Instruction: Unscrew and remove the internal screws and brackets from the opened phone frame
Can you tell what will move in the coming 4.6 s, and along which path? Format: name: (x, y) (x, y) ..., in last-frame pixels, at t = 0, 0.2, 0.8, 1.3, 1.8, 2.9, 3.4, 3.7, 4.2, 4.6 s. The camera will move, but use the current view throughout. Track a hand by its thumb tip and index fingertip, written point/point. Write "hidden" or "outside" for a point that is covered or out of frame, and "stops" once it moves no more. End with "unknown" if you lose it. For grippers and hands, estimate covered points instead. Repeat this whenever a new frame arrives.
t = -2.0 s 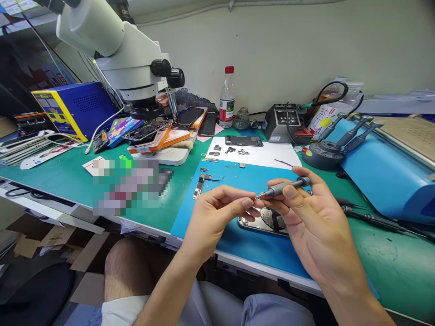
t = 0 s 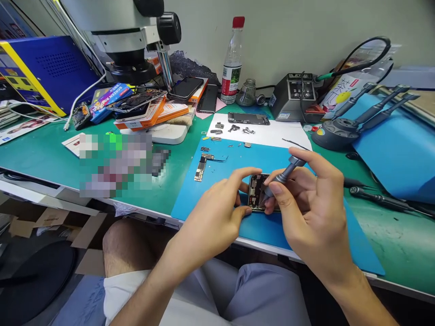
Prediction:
thick grey precision screwdriver: (283, 177) (279, 179) (276, 179) (267, 178) (262, 173) (297, 177) (297, 177) (296, 177) (295, 177) (311, 178)
left hand: (245, 207)/(261, 173) (245, 206)/(261, 173) (246, 207)/(261, 173) (245, 205)/(261, 173) (246, 206)/(259, 173) (261, 203)/(263, 208) (261, 203)/(264, 207) (261, 203)/(263, 207) (261, 204)/(264, 207) (261, 206)/(266, 203)
right hand: (269, 186)/(286, 150) (268, 187)/(283, 150) (266, 189)/(282, 151) (264, 184)/(273, 149) (259, 174)/(262, 147) (296, 169)/(310, 145) (299, 168)/(311, 145) (298, 171)/(309, 146) (297, 170)/(309, 144) (310, 173)/(340, 137)

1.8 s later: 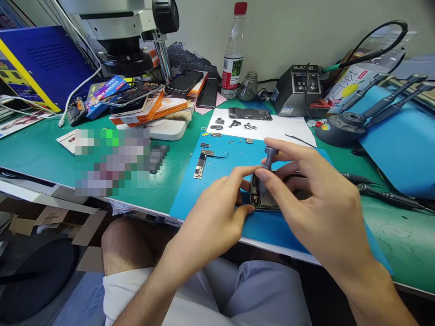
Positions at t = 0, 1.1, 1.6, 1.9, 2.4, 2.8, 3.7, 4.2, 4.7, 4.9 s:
thick grey precision screwdriver: (266, 170) (305, 174) (306, 174) (305, 174) (304, 174) (321, 175) (277, 178) (271, 178) stops
opened phone frame: (276, 192) (284, 194) (283, 195) (283, 195) (282, 195) (285, 194) (279, 194) (278, 194) (277, 196) (281, 196)
left hand: (248, 205)/(262, 170) (264, 202)/(267, 207) (264, 202)/(267, 206) (264, 201)/(266, 206) (264, 202)/(267, 206) (264, 205)/(269, 201) (250, 202)/(264, 172) stops
right hand: (263, 171)/(266, 142) (303, 165)/(319, 139) (307, 164)/(320, 140) (305, 167)/(318, 140) (305, 166)/(318, 139) (319, 170)/(354, 130) (272, 182)/(289, 143) (266, 183)/(280, 143) (271, 169)/(272, 148) (267, 167)/(270, 150)

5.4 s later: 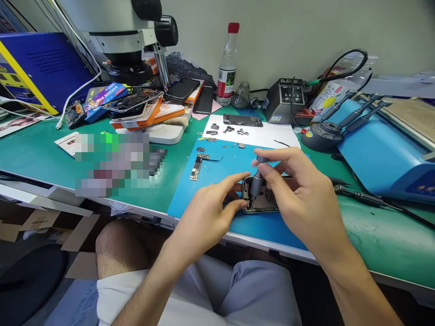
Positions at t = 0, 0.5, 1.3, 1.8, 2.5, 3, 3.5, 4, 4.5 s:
thick grey precision screwdriver: (258, 179) (264, 186) (265, 187) (338, 183) (356, 196) stops
opened phone frame: (266, 196) (267, 198) (273, 197) (280, 195) (278, 194) (279, 194) (273, 195) stops
slim dark grey precision screwdriver: hidden hidden hidden hidden (342, 142) (293, 133) (287, 134) (282, 135) (278, 135)
left hand: (243, 199)/(252, 175) (243, 200)/(251, 177) (244, 202)/(249, 178) (244, 199)/(248, 171) (240, 194)/(245, 176) (247, 193)/(247, 176) (250, 164)/(239, 177) (219, 139)/(219, 145) (236, 152)/(237, 151)
right hand: (257, 166)/(257, 157) (260, 167)/(256, 159) (256, 171)/(250, 159) (334, 182)/(325, 170) (332, 144)/(327, 147) (291, 121)/(287, 111) (280, 134)/(280, 118) (276, 132)/(281, 119) (273, 136)/(274, 120)

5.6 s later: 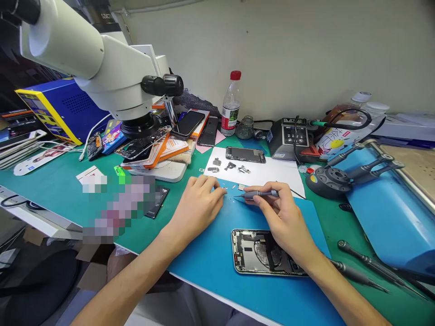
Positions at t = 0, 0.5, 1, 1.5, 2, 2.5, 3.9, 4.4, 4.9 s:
slim dark grey precision screwdriver: (257, 195) (254, 196) (276, 214) (277, 230) (272, 233) (274, 235) (275, 239) stops
left hand: (222, 193)/(225, 194) (213, 195)/(221, 194) (244, 230)/(242, 214) (243, 235)/(240, 231) (242, 244)/(241, 242) (242, 245)/(241, 243) (243, 252)/(244, 251) stops
right hand: (256, 195)/(259, 192) (253, 195)/(255, 192) (275, 207)/(285, 183) (266, 231)/(285, 201) (268, 234)/(278, 202) (268, 235)/(280, 205) (268, 236)/(279, 207) (266, 233)/(276, 208) (265, 232)/(278, 210)

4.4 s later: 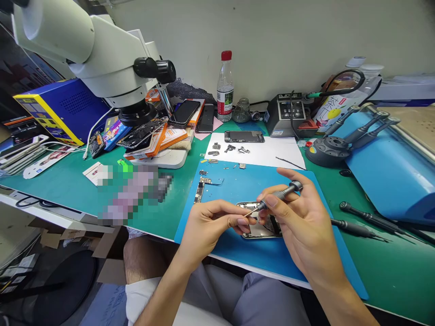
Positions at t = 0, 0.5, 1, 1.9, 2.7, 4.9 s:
opened phone frame: (266, 221) (266, 221) (266, 221) (266, 216) (270, 207) (264, 206)
slim dark grey precision screwdriver: (278, 197) (279, 198) (279, 198) (287, 210) (267, 217) hidden
left hand: (250, 214)/(250, 213) (250, 214)/(249, 213) (251, 216)/(250, 214) (259, 235)/(236, 205) (262, 231)/(231, 208) (257, 225)/(235, 202)
right hand: (268, 191)/(277, 172) (267, 191)/(279, 174) (269, 191)/(278, 174) (273, 211)/(288, 186) (264, 220)/(253, 197) unknown

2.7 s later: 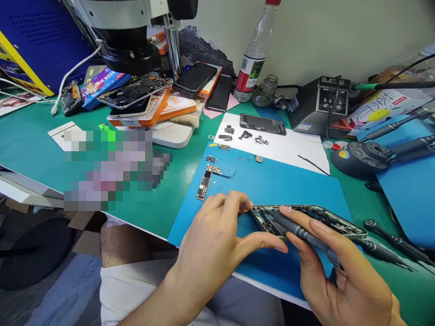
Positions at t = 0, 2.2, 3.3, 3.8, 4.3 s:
opened phone frame: (306, 222) (296, 219) (298, 222) (299, 221) (295, 221)
slim dark grey precision screwdriver: (307, 237) hidden hidden hidden (303, 227)
left hand: (290, 250)/(249, 212) (290, 245)/(253, 204) (287, 244)/(257, 207) (285, 244)/(256, 206) (287, 244)/(251, 206)

